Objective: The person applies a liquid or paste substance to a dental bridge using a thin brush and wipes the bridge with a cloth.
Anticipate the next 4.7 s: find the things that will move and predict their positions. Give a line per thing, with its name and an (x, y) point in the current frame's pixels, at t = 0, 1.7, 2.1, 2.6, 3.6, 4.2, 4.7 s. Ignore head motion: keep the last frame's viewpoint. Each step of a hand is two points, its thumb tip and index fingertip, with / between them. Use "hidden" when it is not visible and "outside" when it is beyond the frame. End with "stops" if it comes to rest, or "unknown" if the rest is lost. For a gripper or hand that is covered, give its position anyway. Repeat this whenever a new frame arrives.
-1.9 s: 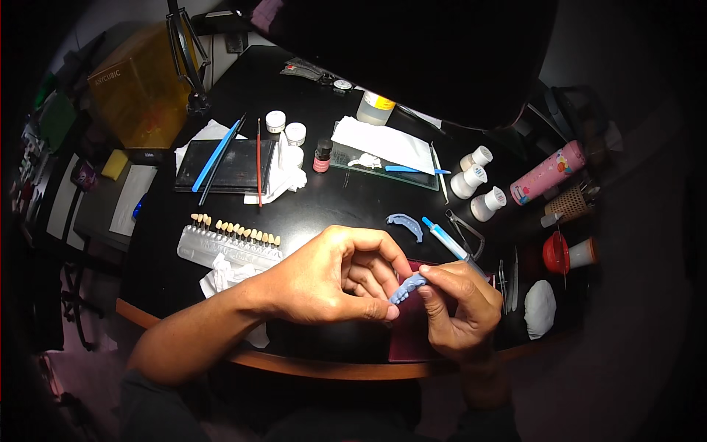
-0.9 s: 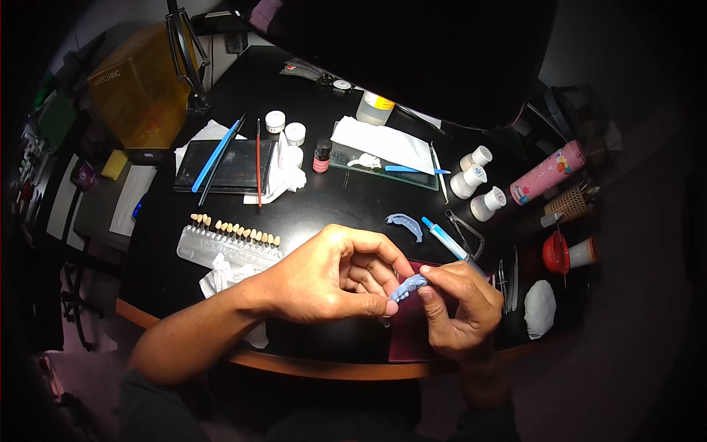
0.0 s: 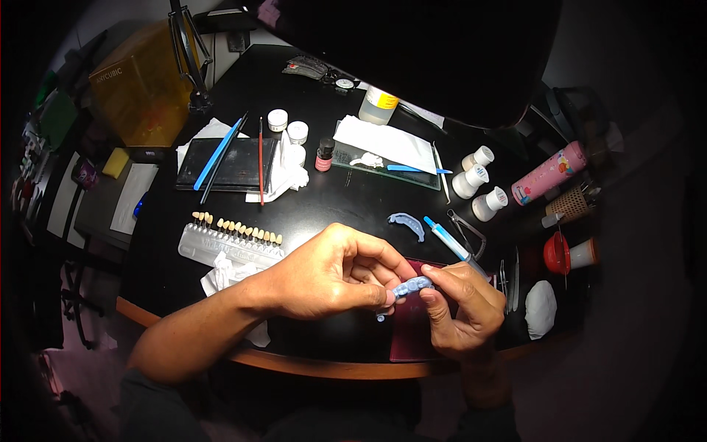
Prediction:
blue dental arch model: (411, 286) (399, 337) (398, 351) (400, 343) (386, 236) (392, 244) (381, 228)
left hand: (398, 300)/(414, 278) (376, 348)/(402, 327) (376, 366)/(401, 346) (377, 360)/(403, 338) (374, 255)/(379, 235) (373, 257)/(380, 242) (368, 248)/(372, 229)
right hand: (419, 289)/(425, 265) (398, 354)/(415, 325) (400, 373)/(412, 345) (399, 364)/(412, 336) (588, 266)/(586, 249) (573, 283)/(570, 272) (553, 263)/(556, 256)

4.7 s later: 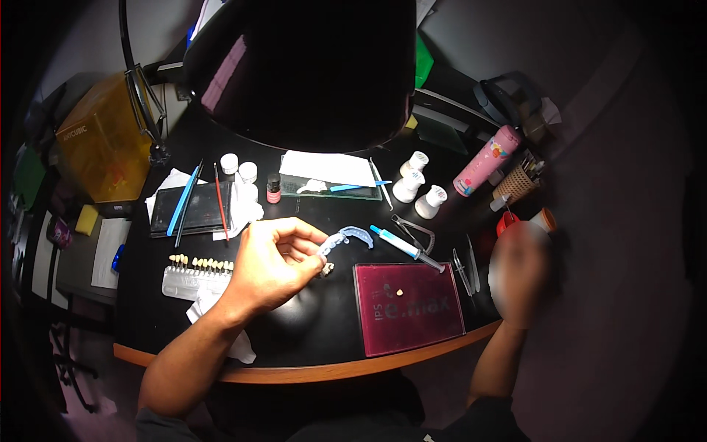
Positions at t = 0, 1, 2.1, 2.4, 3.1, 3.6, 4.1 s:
blue dental arch model: (331, 242) (314, 235) (322, 238) (325, 239) (338, 260) (340, 270) (341, 272)
black-handled brush: hidden (540, 184) (586, 160) (557, 187) (429, 293) (418, 311) (416, 313)
left hand: (323, 260)/(325, 244) (304, 250)/(305, 234) (313, 255)/(314, 237) (316, 255)/(318, 238) (328, 273)/(328, 257) (328, 282)/(329, 269) (334, 285)/(331, 270)
right hand: (502, 239)/(503, 233) (548, 180)/(545, 177) (606, 154)/(611, 154) (572, 185)/(571, 170) (402, 272)/(392, 259) (374, 290)/(380, 286) (370, 291)/(375, 291)

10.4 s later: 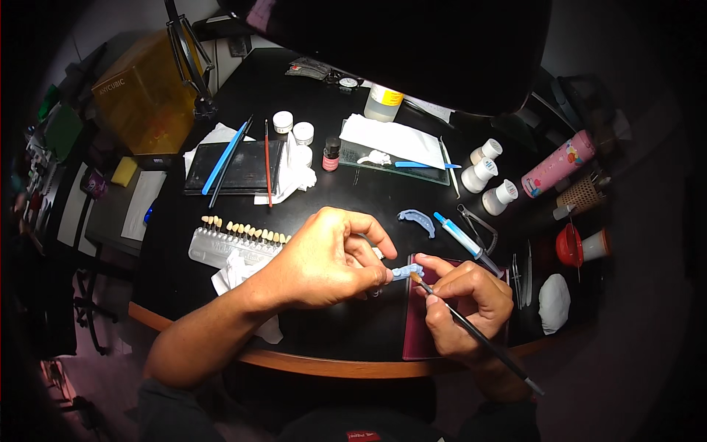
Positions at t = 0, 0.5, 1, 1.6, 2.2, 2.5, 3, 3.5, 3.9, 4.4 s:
blue dental arch model: (407, 271) (408, 270) (408, 264) (411, 259) stops
black-handled brush: (475, 333) (475, 335) (450, 340) (454, 340) (458, 337) (459, 332) (458, 334) (462, 334) (461, 339) (465, 339)
left hand: (391, 276)/(387, 260) (394, 277)/(388, 258) (390, 269)/(387, 253) (394, 264)/(389, 251) stops
right hand: (433, 297)/(437, 297) (432, 303)/(437, 301) (412, 319)/(410, 308) (415, 314)/(416, 306) (423, 297)/(434, 298) (427, 294)/(437, 296) (425, 296)/(435, 299) (425, 296)/(437, 297) (423, 302)/(431, 303) (426, 299)/(435, 298)

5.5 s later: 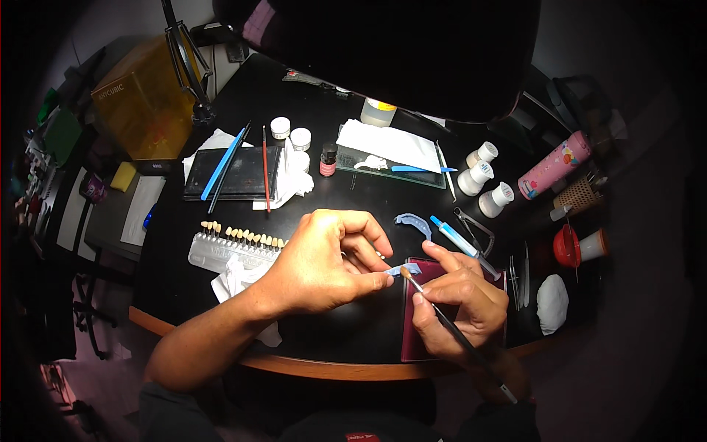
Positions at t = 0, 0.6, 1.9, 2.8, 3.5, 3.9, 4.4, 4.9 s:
blue dental arch model: (402, 269) (400, 267) (404, 264) (397, 243) (404, 247) (383, 229) (372, 228) (373, 230)
black-handled brush: (457, 335) (461, 337) (462, 337) (490, 312) (468, 321) (591, 261) (608, 174) (597, 183)
left hand: (391, 280)/(381, 256) (389, 278)/(379, 257) (385, 273)/(380, 261) (379, 251)/(376, 239) (384, 254)/(380, 240) (361, 235)/(361, 228) (350, 234)/(350, 226) (350, 235)/(349, 227)
right hand: (424, 296)/(433, 295) (423, 298)/(433, 299) (421, 302)/(430, 304) (456, 272)/(467, 266) (430, 280)/(440, 277) (585, 216)/(588, 211) (626, 201)/(629, 200) (608, 192)/(611, 187)

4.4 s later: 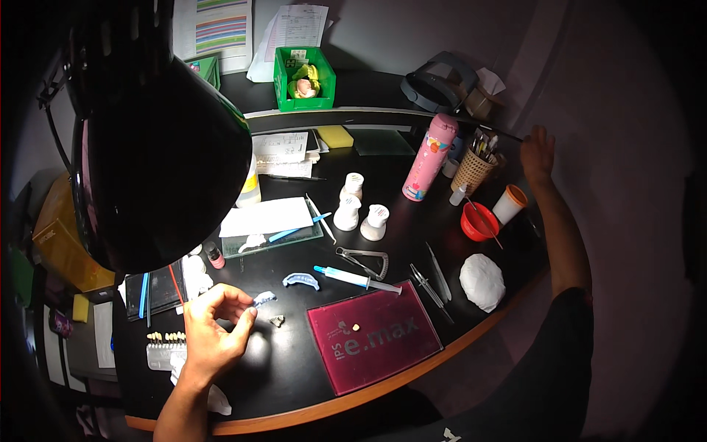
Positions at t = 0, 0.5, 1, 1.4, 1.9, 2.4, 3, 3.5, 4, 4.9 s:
blue dental arch model: (264, 298) (266, 300) (263, 280) (257, 285) (263, 290) (266, 295) (268, 295) (267, 295) (270, 291) (275, 295)
black-handled brush: (497, 131) (491, 146) hidden hidden hidden hidden hidden hidden hidden hidden
small white flip-top jar: (451, 167) (451, 167) hidden hidden hidden hidden hidden hidden (445, 196) (429, 209)
left hand: (249, 310)/(246, 304) (250, 310)/(246, 305) (250, 295)/(247, 284) (245, 299)/(242, 288) (253, 303)/(251, 293) (254, 307)/(253, 297) (256, 308)/(255, 299) (255, 309)/(253, 297) (260, 304)/(257, 294) (264, 308)/(262, 298)
right hand: (527, 145)/(530, 143) (506, 148)/(508, 140) (513, 136)/(512, 127) (467, 176)/(465, 174) (451, 174)/(451, 167) (441, 155)/(447, 143) (443, 156)/(450, 144) (442, 159)/(451, 155) (452, 192)/(451, 189) (435, 208)/(436, 204)

